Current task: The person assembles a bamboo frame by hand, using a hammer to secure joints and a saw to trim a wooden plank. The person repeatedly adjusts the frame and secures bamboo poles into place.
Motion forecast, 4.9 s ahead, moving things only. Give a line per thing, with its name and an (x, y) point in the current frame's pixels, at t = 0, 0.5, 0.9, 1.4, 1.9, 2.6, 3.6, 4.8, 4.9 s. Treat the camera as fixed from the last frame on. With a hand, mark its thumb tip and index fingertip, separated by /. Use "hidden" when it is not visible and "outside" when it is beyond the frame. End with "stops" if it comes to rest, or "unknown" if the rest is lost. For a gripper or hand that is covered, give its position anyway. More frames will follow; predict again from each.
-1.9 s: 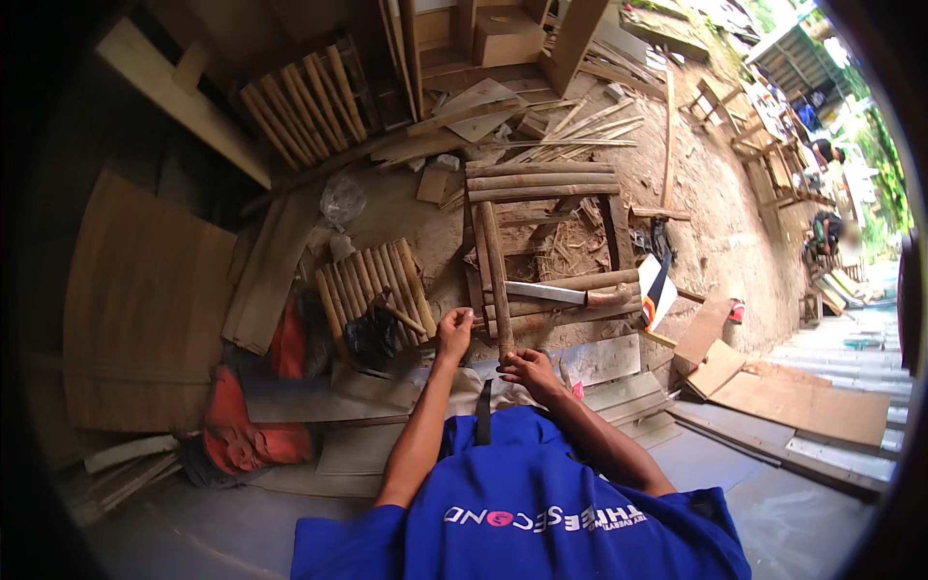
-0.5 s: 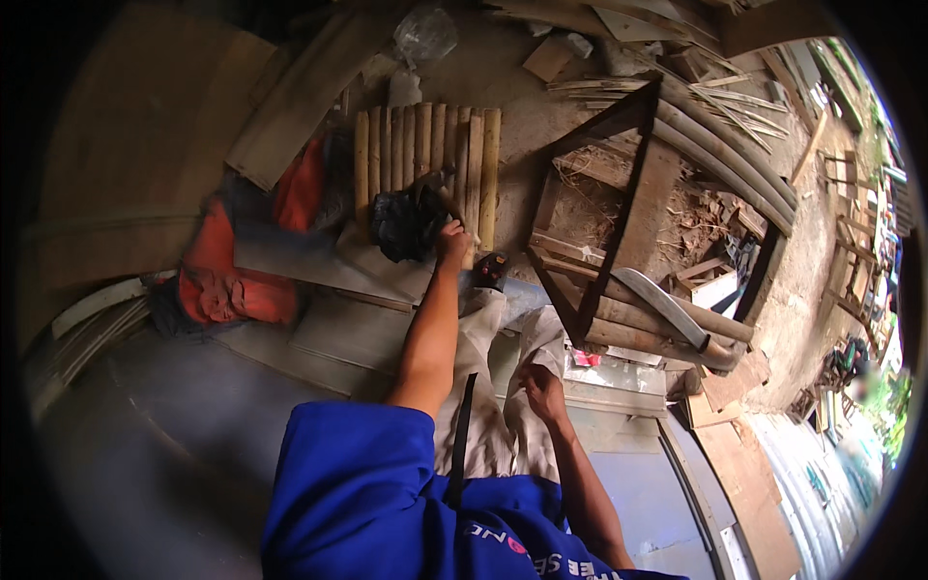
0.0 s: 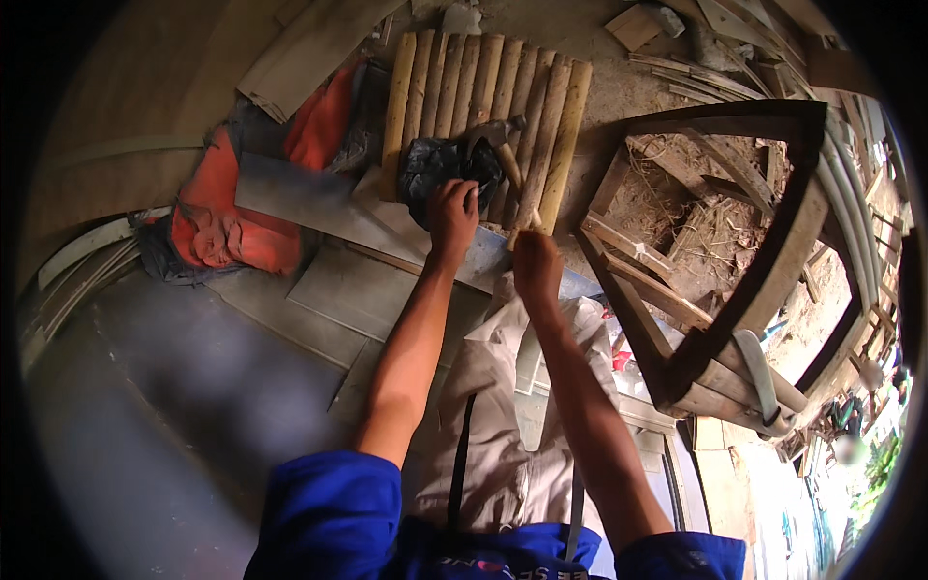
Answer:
claw hammer with wooden handle: (509, 162) (506, 142) (491, 132) (509, 171) (721, 437) (796, 469) (801, 455) (782, 467) (784, 466)
left hand: (475, 191)/(475, 183) (478, 183)/(475, 178) (457, 189)/(449, 188) (436, 202)/(435, 181) (487, 202)/(472, 202) (847, 235)/(838, 224) (858, 281)/(853, 266) (850, 265)/(846, 257) (852, 266)/(847, 259)
right hand: (521, 240)/(523, 235) (513, 166)/(516, 153) (495, 151)/(501, 139) (495, 189)/(513, 184) (679, 445)/(691, 416) (789, 462)/(784, 455) (795, 449)/(787, 452) (777, 462)/(770, 459) (778, 462)/(772, 458)

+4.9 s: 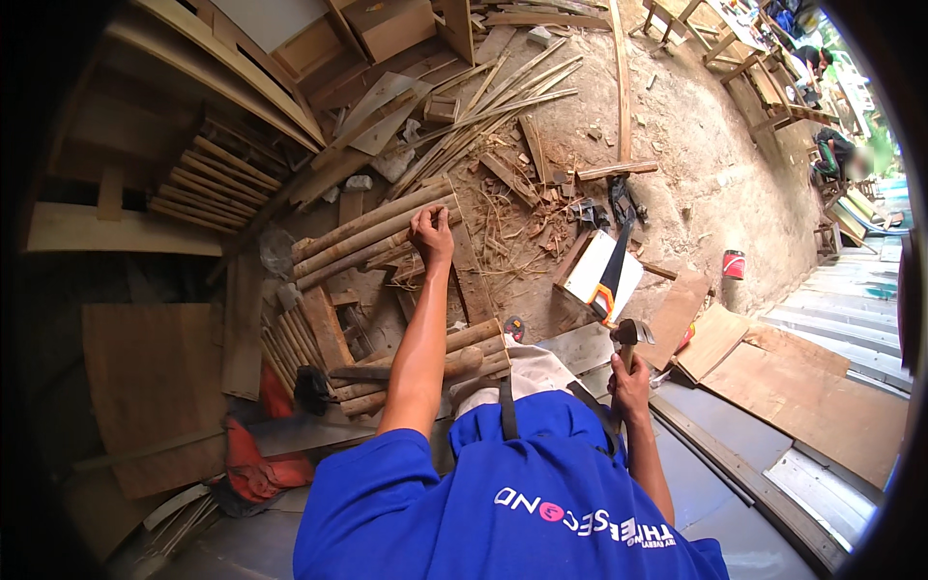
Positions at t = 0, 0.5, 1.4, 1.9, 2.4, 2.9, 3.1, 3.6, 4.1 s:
claw hammer with wooden handle: (628, 349) (614, 345) (489, 229) (467, 212) (471, 216) (475, 218) stops
right hand: (614, 354)/(615, 356) (600, 353)/(605, 356) (482, 243)/(492, 238) (464, 229)/(476, 222) (467, 229)/(479, 222) (473, 235)/(481, 223) (473, 232)/(481, 222) (476, 235)/(484, 224) (476, 240)/(484, 227)

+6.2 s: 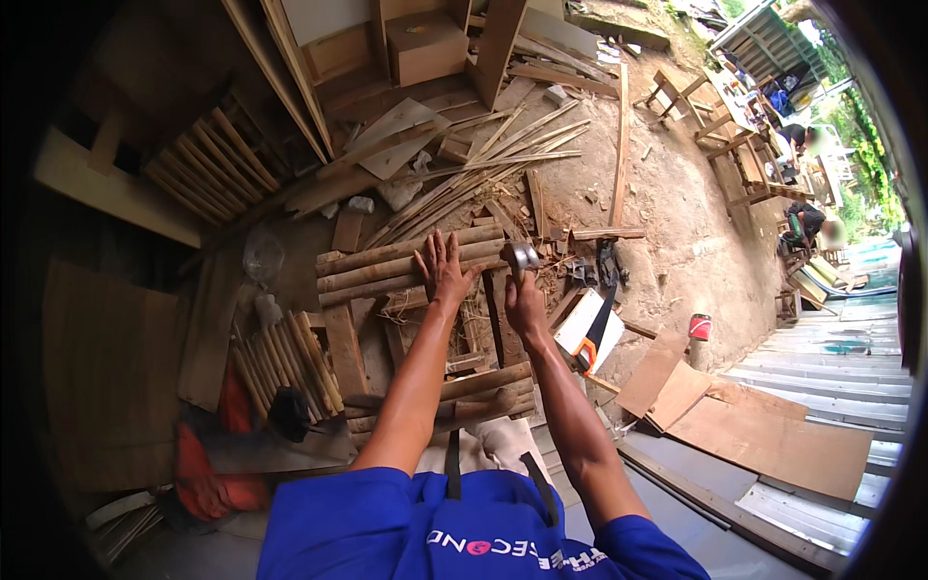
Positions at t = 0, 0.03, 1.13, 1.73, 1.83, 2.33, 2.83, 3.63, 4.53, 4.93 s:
claw hammer with wooden handle: (519, 268) (521, 265) (514, 263) (534, 267) (523, 266) (539, 262) (527, 251) (516, 269) (546, 360) (549, 392)
right hand: (513, 277)/(520, 271) (514, 277)/(521, 270) (507, 271)/(511, 273) (522, 272)/(528, 263) (517, 274)/(522, 272) (525, 271)/(532, 255) (522, 264)/(528, 267) (509, 276)/(515, 280) (526, 355)/(535, 356) (540, 388)/(548, 383)

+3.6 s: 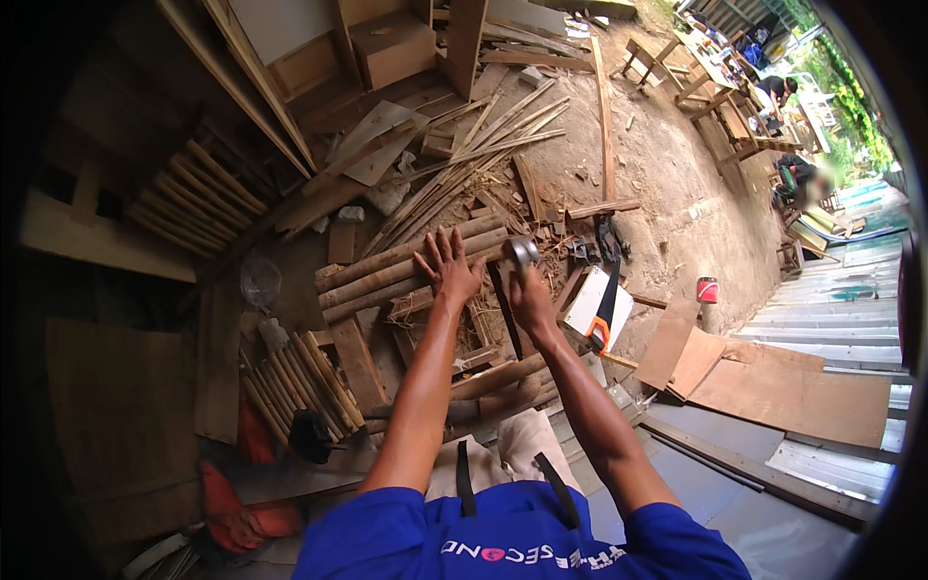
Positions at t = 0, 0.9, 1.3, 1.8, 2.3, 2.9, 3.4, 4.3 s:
claw hammer with wooden handle: (522, 262) (548, 340) (560, 367) (533, 328) (527, 340) (546, 351) stops
left hand: (483, 260)/(452, 226) (419, 388)/(404, 376) (429, 421)/(411, 413) (449, 408)/(429, 393) (421, 430)/(407, 421) (353, 453)/(348, 449) (346, 450)/(330, 442) (318, 435)/(310, 428)
right hand: (514, 270)/(521, 273) (542, 350)/(551, 349) (561, 380)/(568, 374) (537, 346)/(545, 334) (520, 359)/(524, 340) (378, 434)/(370, 425) (329, 445)/(322, 441) (321, 423)/(315, 419)

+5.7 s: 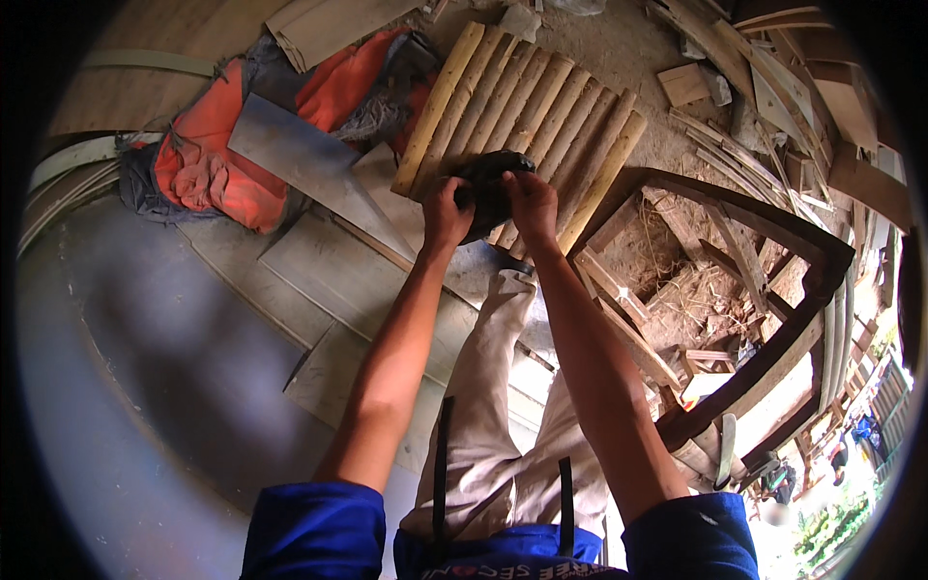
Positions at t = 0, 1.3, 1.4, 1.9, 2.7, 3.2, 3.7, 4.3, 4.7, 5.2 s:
claw hammer with wooden handle: (747, 480) (747, 480) (747, 480) (747, 480) (747, 480) (747, 480) (747, 480) (747, 480) (753, 473) (759, 463)
black plastic bag of nails: (489, 190) (484, 191) (485, 214) outside (715, 465) (729, 418) (715, 400) (724, 410) stops
left hand: (472, 195)/(466, 181) (455, 203)/(442, 210) (441, 198)/(437, 207) unknown
right hand: (504, 177)/(507, 179) (535, 208)/(536, 206) (545, 223)/(544, 212) outside (725, 463)/(720, 459) (723, 425)/(727, 425) (708, 406)/(711, 403) (724, 468)/(722, 462) (736, 459)/(740, 449) (745, 442)/(750, 446)

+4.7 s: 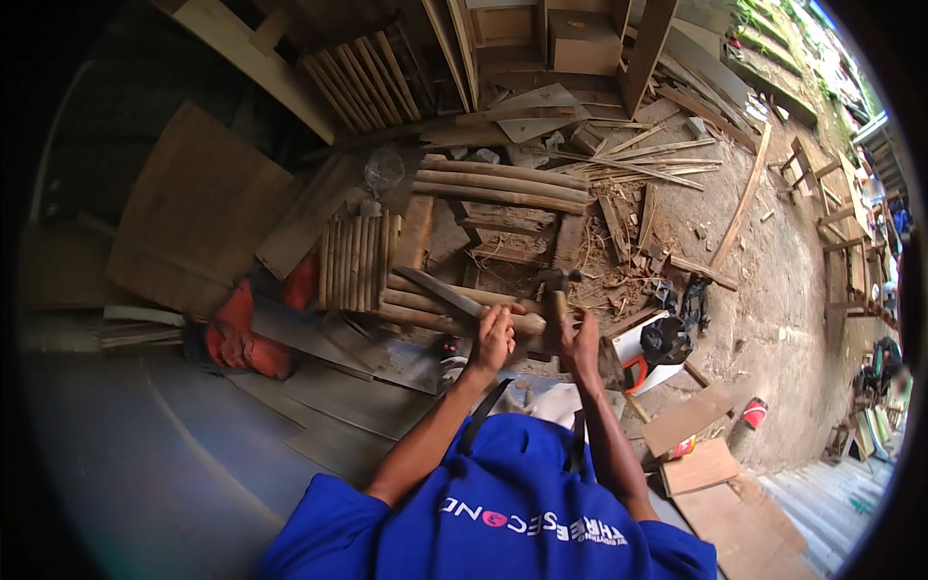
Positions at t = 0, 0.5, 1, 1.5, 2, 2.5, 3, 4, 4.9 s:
claw hammer with wooden handle: (560, 302) (568, 294) (509, 287) (465, 273) (432, 288) (432, 262) (441, 260) (416, 187) (422, 190)
left hand: (504, 305)/(518, 309) (397, 245)/(404, 239) (397, 270)/(399, 269) (424, 216)/(424, 212) (435, 211)/(446, 196) (448, 187)/(452, 186) (439, 193)/(444, 191) stops
right hand: (565, 317)/(577, 313) (573, 304)/(589, 304) (507, 287)/(509, 305) (467, 282)/(468, 300) (440, 300)/(439, 314) (441, 276)/(441, 291) (446, 274)/(448, 290) (425, 207)/(435, 213) (430, 213)/(438, 213)

